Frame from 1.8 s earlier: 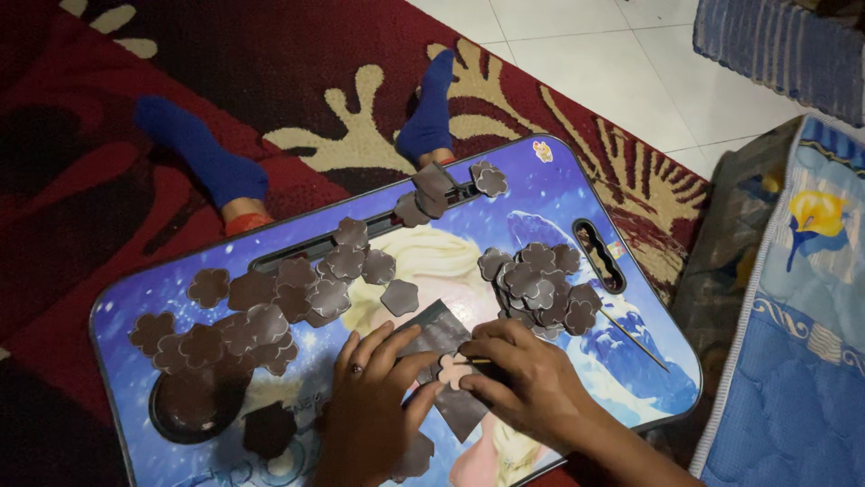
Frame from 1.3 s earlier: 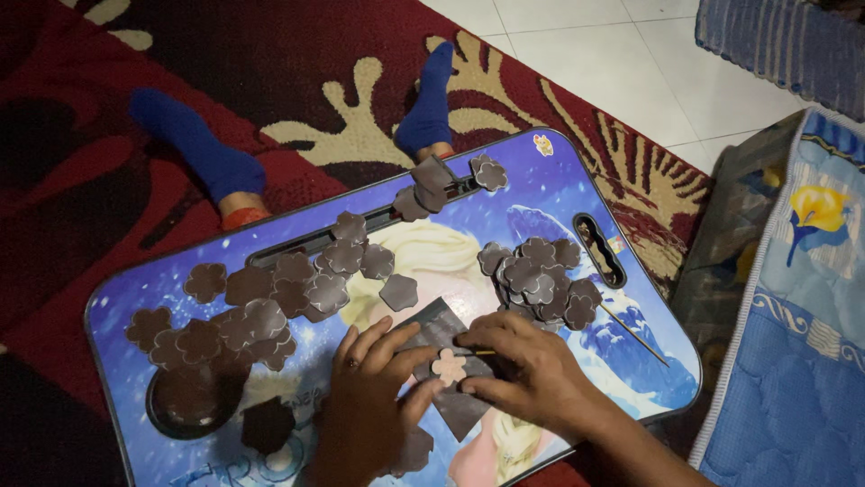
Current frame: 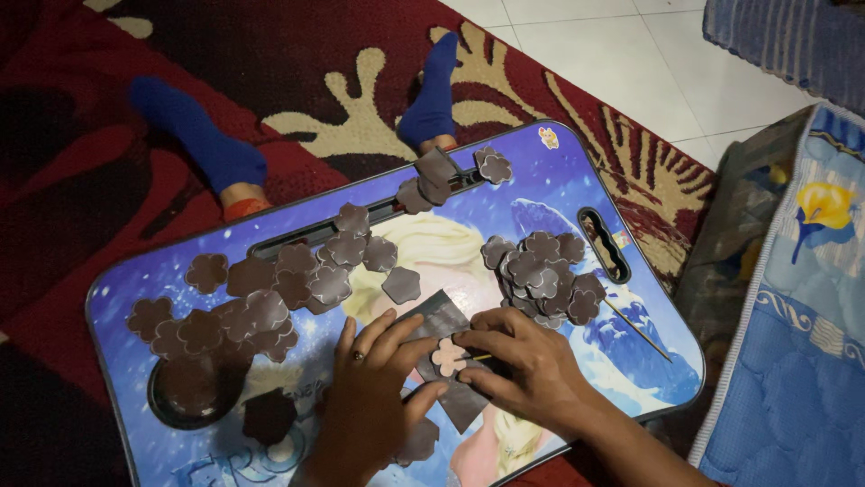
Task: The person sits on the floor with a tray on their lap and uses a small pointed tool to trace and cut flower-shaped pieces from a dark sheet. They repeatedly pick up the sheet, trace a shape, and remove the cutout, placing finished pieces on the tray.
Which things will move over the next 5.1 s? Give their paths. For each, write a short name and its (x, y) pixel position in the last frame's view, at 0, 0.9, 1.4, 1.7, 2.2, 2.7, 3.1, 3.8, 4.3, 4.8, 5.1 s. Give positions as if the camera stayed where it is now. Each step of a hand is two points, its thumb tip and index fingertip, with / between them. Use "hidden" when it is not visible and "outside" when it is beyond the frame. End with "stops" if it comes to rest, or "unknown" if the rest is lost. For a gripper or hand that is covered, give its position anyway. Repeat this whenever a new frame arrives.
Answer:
small pointed tool: (477, 357) (486, 355) hidden hidden hidden hidden hidden hidden hidden (487, 320) (480, 324)
left hand: (443, 391)/(430, 342) (438, 378)/(430, 341) (437, 378)/(432, 341) (435, 385)/(432, 348) (429, 369)/(431, 346) (433, 370)/(432, 345) (430, 370)/(431, 348) (433, 369)/(432, 348) (434, 375)/(440, 350) (457, 394)/(444, 358) (448, 393)/(442, 366)
right hand: (464, 379)/(460, 338) (473, 358)/(464, 338) (472, 360)/(463, 341) (472, 366)/(461, 348) (468, 365)/(460, 348) (469, 364)/(462, 344) (477, 357)/(467, 342) (470, 366)/(466, 351) (470, 366)/(468, 352) (477, 325)/(468, 332) (456, 351)/(449, 346)

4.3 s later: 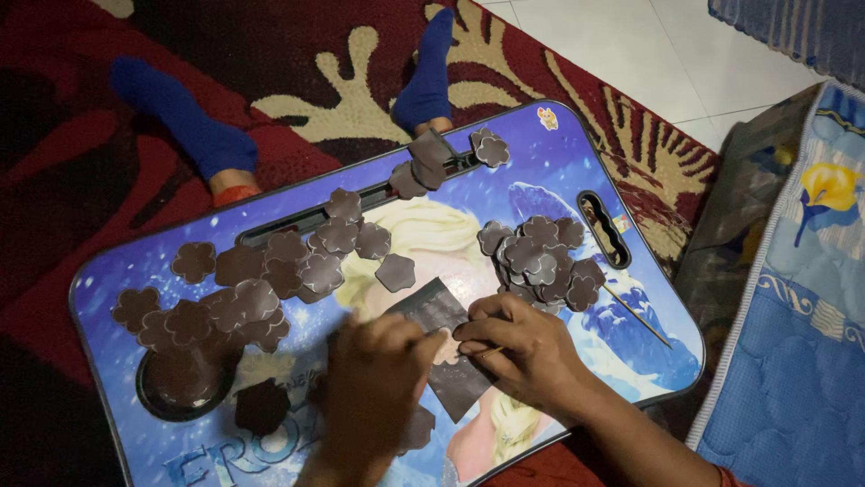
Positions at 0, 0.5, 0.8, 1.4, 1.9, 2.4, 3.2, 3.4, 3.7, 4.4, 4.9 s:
small pointed tool: hidden (487, 303) (480, 308) (464, 318) (468, 317) (472, 311) (478, 302) (478, 297) (479, 300) (496, 324) (506, 334)
left hand: (429, 364)/(435, 337) (455, 383)/(440, 345) (445, 383)/(438, 353) (473, 388)/(440, 355) (475, 387)/(439, 353) (473, 387)/(442, 347) (451, 384)/(442, 340) (462, 382)/(438, 336) (462, 389)/(438, 335) (461, 389)/(443, 336) (462, 392)/(447, 336)
right hand: (469, 354)/(466, 338) (476, 308)/(466, 317) (453, 337)/(445, 332) (448, 338)/(445, 335) (446, 336)/(444, 335) (460, 326)/(452, 323) (469, 314)/(464, 312) (471, 307)/(466, 302) (470, 309)/(465, 307) (486, 330)/(481, 326) (492, 342)/(485, 335)

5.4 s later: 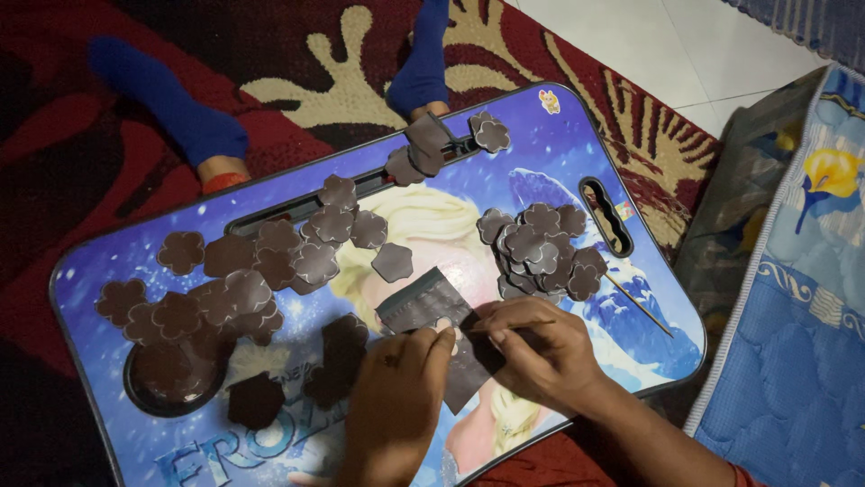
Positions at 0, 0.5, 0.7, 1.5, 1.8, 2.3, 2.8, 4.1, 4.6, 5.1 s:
small pointed tool: (511, 326) (504, 340) (502, 343) (497, 357) (484, 357) hidden hidden hidden (470, 319) (478, 308)
left hand: (440, 366)/(448, 330) (446, 362)/(447, 335) (440, 363)/(448, 335) (437, 365)/(446, 334) (438, 363)/(447, 335) (435, 364)/(446, 334) (435, 363)/(446, 334) (479, 379)/(442, 355) (479, 375)/(445, 352) (471, 379)/(445, 345)
right hand: (498, 334)/(491, 329) (496, 350)/(489, 343) (491, 354)/(483, 345) (482, 365)/(473, 354) (489, 364)/(480, 354) (479, 364)/(470, 354) (477, 367)/(467, 358) (451, 333)/(451, 327) (454, 333)/(449, 331) (464, 320)/(460, 315)

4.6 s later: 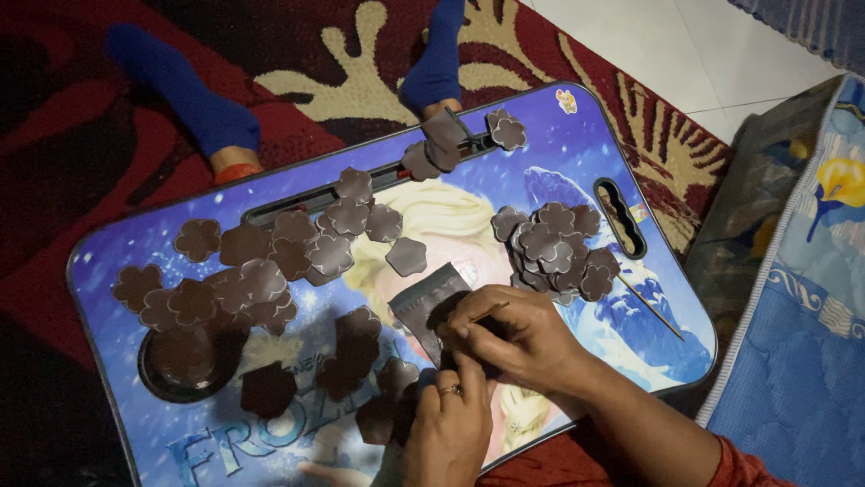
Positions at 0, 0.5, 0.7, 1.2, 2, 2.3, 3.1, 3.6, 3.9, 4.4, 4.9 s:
pink flower template: hidden (444, 332) (443, 332) (444, 331) (449, 321) (449, 325) (402, 302) (395, 297) (389, 296) (394, 295) (401, 308)
small pointed tool: (484, 314) (491, 303) (490, 303) (493, 303) (536, 277) (531, 278) (455, 316) (432, 372) (416, 411) (407, 386) (512, 298)
dark brown flower piece: hidden hidden hidden hidden (463, 331) (463, 331) (452, 333) (528, 285) (527, 280) (527, 280) hidden
dark brown flower piece: (397, 377) (397, 377) (397, 377) (397, 377) (397, 377) (397, 377) (397, 377) (397, 377) (394, 375) (403, 360) (526, 287)
left hand: (489, 372)/(455, 348) (480, 376)/(455, 341) (482, 374)/(453, 339) (482, 375)/(454, 339) (471, 359)/(453, 320) (465, 347)/(447, 322) (388, 307)/(392, 300) (376, 302)/(384, 294) (365, 301)/(379, 293) (372, 299)/(380, 290) (400, 309)/(399, 298)
right hand: (466, 328)/(462, 326) (477, 315)/(472, 310) (475, 315)/(470, 310) (477, 317)/(473, 310) (512, 298)/(501, 289) (524, 299)/(505, 291) (456, 346)/(455, 313) (533, 294)/(535, 266) (419, 408)/(406, 386) (423, 395)/(411, 372) (503, 322)/(495, 296)

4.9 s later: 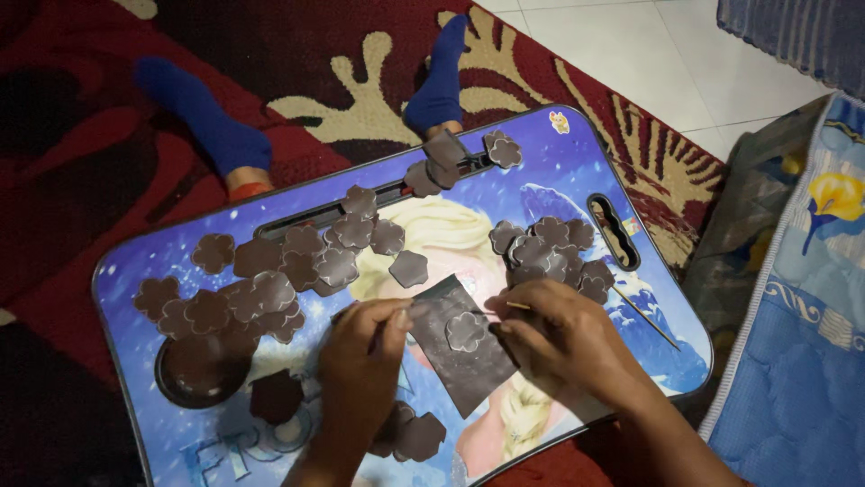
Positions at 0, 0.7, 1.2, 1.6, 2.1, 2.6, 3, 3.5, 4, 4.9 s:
pink flower template: (401, 315) (396, 305) (392, 298) (401, 299) (432, 314) (466, 330) (459, 329) (493, 310) (457, 340) (457, 340)
small pointed tool: (514, 304) (459, 373) (412, 431) (409, 386) (489, 298) (483, 309) (471, 313) (476, 310) (481, 308) (498, 299)
dark brown flower piece: (389, 432) (389, 432) (387, 431) (404, 393) (463, 335) (463, 335) (463, 335) (463, 335) (455, 341) (455, 340)
dark brown flower piece: (420, 437) (420, 437) (428, 418) (433, 403) (441, 417) stops
left hand: (401, 316)/(400, 305) (411, 320)/(412, 309) (372, 303)/(381, 295) (378, 307)/(385, 298) (426, 330)/(427, 314) (460, 357)/(460, 321) (452, 350)/(441, 301) (460, 361)/(447, 312) (458, 367)/(442, 317) (453, 365)/(442, 317)
right hand: (506, 329)/(497, 302) (515, 321)/(513, 303) (416, 456)/(409, 422) (415, 417)/(411, 393) (490, 312)/(482, 293) (485, 320)/(477, 308) (473, 338)/(468, 305) (517, 302)/(511, 298) (475, 328)/(480, 322) (484, 320)/(479, 310)

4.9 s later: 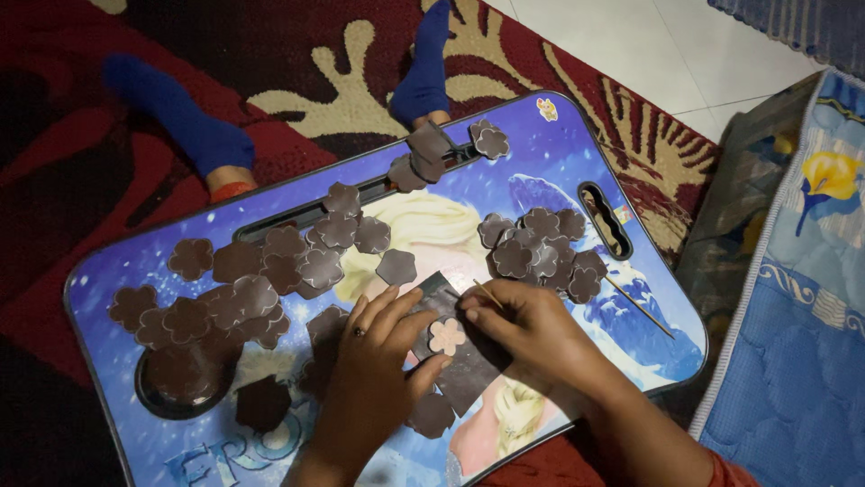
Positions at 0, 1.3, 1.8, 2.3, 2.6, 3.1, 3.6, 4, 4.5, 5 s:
small pointed tool: (487, 294) (479, 313) (479, 313) (478, 312) (477, 313) (476, 313) (476, 314) (476, 314) (467, 312) (458, 310)
left hand: (443, 361)/(430, 314) (435, 351)/(434, 317) (434, 351)/(433, 317) (434, 353)/(433, 319) (432, 353)/(433, 317) (429, 349)/(433, 316) (430, 346)/(433, 312) (431, 347)/(430, 311) (429, 367)/(449, 326) (464, 381)/(450, 333)
right hand: (473, 315)/(468, 305) (472, 344)/(454, 312) (472, 343)/(455, 312) (472, 344)/(456, 313) (471, 344)/(455, 313) (471, 345)/(454, 312) (470, 346)/(454, 312) (470, 346)/(453, 314) (500, 295)/(482, 309) (488, 315)/(472, 308)

